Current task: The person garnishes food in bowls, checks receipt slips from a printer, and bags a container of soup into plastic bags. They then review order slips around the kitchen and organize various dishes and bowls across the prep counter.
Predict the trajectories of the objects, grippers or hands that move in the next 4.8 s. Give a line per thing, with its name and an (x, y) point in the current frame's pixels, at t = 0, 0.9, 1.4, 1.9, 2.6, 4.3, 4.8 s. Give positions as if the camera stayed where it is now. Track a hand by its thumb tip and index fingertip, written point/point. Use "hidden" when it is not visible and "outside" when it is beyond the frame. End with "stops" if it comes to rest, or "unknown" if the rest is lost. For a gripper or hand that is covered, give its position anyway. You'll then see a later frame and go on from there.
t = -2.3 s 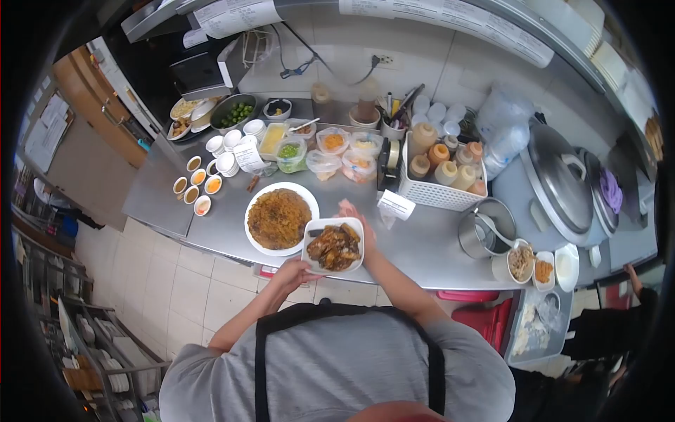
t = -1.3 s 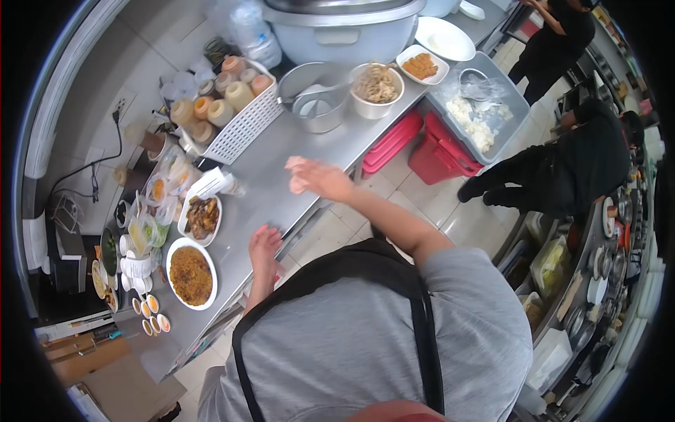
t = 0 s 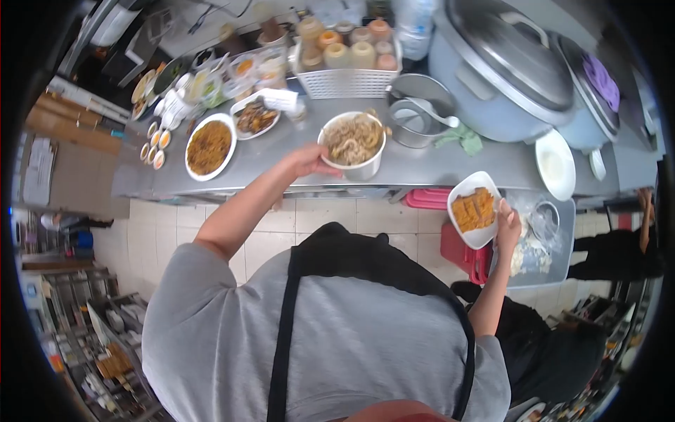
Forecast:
pink cloth: (504, 214) (312, 147) (334, 165) (269, 193) (263, 160) hidden (518, 359)
round white tub of noodles: (353, 142) (349, 109) stops
square white bowl of golden fried slices: (475, 209) (278, 148) (279, 152) (261, 153) (232, 175) (284, 148) (287, 146)
left hand: (330, 154)/(340, 151) (231, 164)/(241, 162) (259, 153)/(262, 145) (237, 168)/(244, 156) (214, 192)/(219, 181) (262, 163)/(266, 159) (270, 161)/(274, 159)
right hand: (501, 209)/(504, 205) (307, 133)/(315, 135) (338, 144)/(332, 152) (269, 152)/(255, 154) (230, 162)/(234, 146) (535, 399)/(526, 397) (536, 340)/(531, 342)

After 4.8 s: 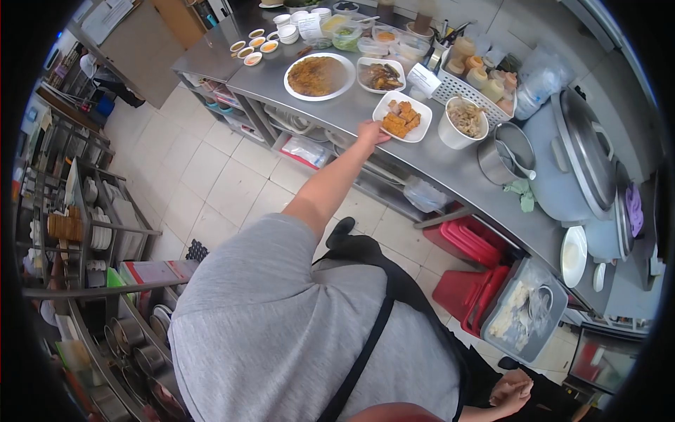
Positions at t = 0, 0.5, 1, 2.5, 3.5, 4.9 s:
pink cloth: (506, 392) (502, 382) (497, 385) (526, 217) (561, 236) (573, 314)
white plate of plain rice: (574, 255) (574, 255) (574, 255) (574, 255) (578, 258) (576, 285)
left hand: (381, 119)/(382, 120) (372, 108)/(370, 106) (415, 72)/(413, 69) (397, 123)/(394, 126) (561, 251)/(559, 251) (559, 267)/(557, 265)
right hand: (530, 377)/(520, 381) (519, 375)/(520, 379) (513, 383)/(516, 384) (523, 211)/(532, 209) (560, 235)/(567, 236) (575, 319)/(575, 312)

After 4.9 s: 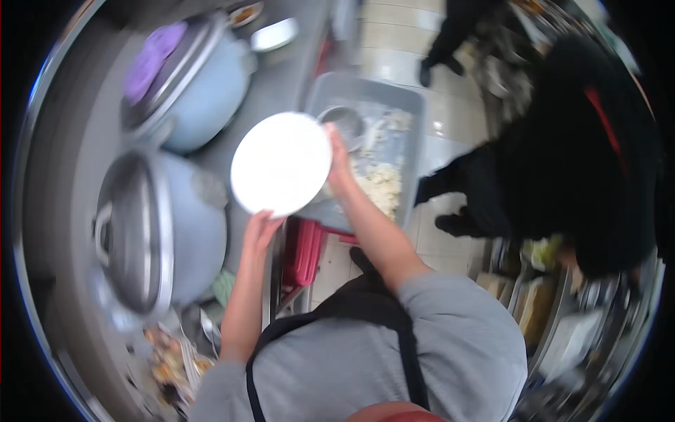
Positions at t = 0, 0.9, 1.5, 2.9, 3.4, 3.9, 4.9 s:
pink cloth: (329, 135) (437, 338) (464, 337) (253, 334) (281, 406) (252, 420) (254, 418)
white plate of plain rice: (281, 165) (260, 153) (255, 150) stops
left hand: (270, 209)/(272, 196) (259, 184)/(260, 172) (345, 251)/(348, 251) (362, 416)/(362, 415) outside/(276, 420) outside unknown
right hand: (337, 122)/(323, 129) (447, 332)/(442, 336) (475, 332)/(473, 331) (253, 357)/(244, 350) (279, 417)/(279, 418) outside unknown

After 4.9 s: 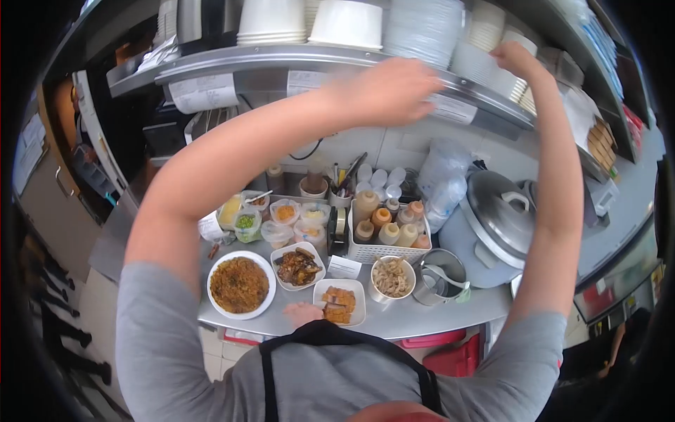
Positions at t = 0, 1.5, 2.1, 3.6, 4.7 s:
clear round plastic lid: hidden (484, 101) (206, 269) (177, 283) (177, 283)
left hand: (425, 105)/(432, 87) (450, 56)/(461, 69) (121, 246)/(126, 237) (165, 250)/(165, 248) (333, 240)/(328, 243)
right hand: (499, 57)/(493, 52) (511, 117)/(509, 106) (217, 240)/(216, 240) (262, 228)/(272, 219) (308, 307)/(305, 306)

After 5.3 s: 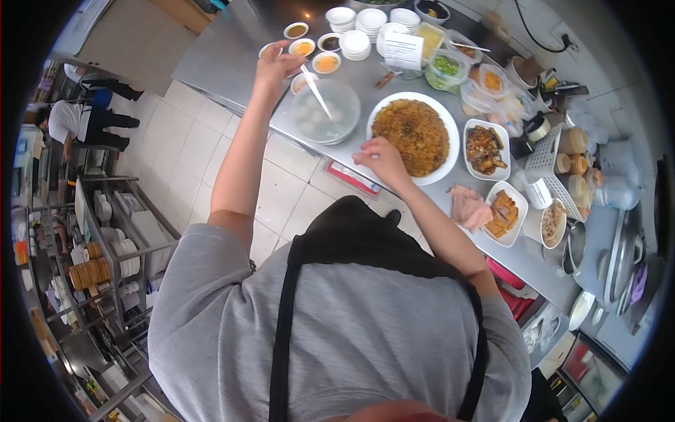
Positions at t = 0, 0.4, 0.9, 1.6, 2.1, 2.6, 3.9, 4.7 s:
small cup of pinkish-orange sauce: (302, 83) (302, 83) (302, 83) (301, 80) (319, 23) stops
strip of clear tape: (315, 92) (327, 110) stops
left hand: (301, 55)/(292, 43) (299, 90)/(297, 85) (301, 104)/(297, 104) (291, 80)/(292, 81) (308, 18)/(306, 18) (259, 57)/(260, 56) (345, 32)/(341, 35) (329, 30)/(328, 32)
right hand: (358, 156)/(363, 155) (348, 138)/(359, 128) (349, 129)/(345, 104) (379, 101)/(387, 99) (446, 144)/(451, 143) (317, 13)/(318, 12) (518, 77)/(515, 64) unknown

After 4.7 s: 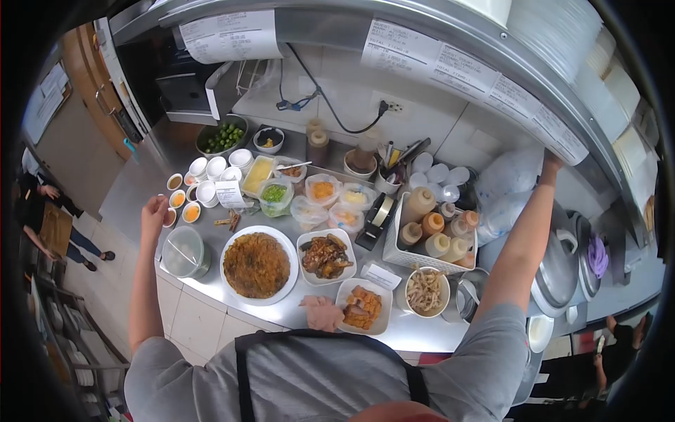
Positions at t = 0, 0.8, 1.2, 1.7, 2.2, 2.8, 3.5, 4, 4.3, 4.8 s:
clear round container of soup: (187, 253) (187, 253) (187, 253) (187, 253) (187, 253) (187, 253) (185, 252) (188, 246) (185, 222) (177, 238)
clear round plastic lid: (184, 252) (184, 252) (184, 252) (184, 252) (184, 252) (184, 252) (184, 250) (185, 245) (181, 220) (174, 237)
clear plastic bag: hidden (404, 192) (258, 296) (236, 298) (258, 301) (233, 321) (159, 296) (135, 262) (159, 253) (179, 264)
strip of clear tape: (182, 252) (182, 252) (182, 252) hidden hidden hidden (186, 252) (182, 234) (180, 221) hidden
left hand: (165, 197)/(167, 198) (286, 250)/(281, 214) (267, 289)/(268, 277) (222, 256)/(228, 249) (220, 308)/(224, 302) (202, 305)/(206, 304) (138, 286)/(147, 278) (119, 267)/(120, 242) (146, 259)/(144, 233) (178, 261)/(176, 237)
right hand: (543, 130)/(550, 124) (419, 192)/(427, 190) (260, 316)/(279, 303) (268, 336)/(267, 314) (267, 292)/(279, 290) (259, 342)/(263, 317) (186, 267)/(204, 249) (189, 262)/(206, 239) (185, 237)/(202, 207) (179, 252)/(189, 225)

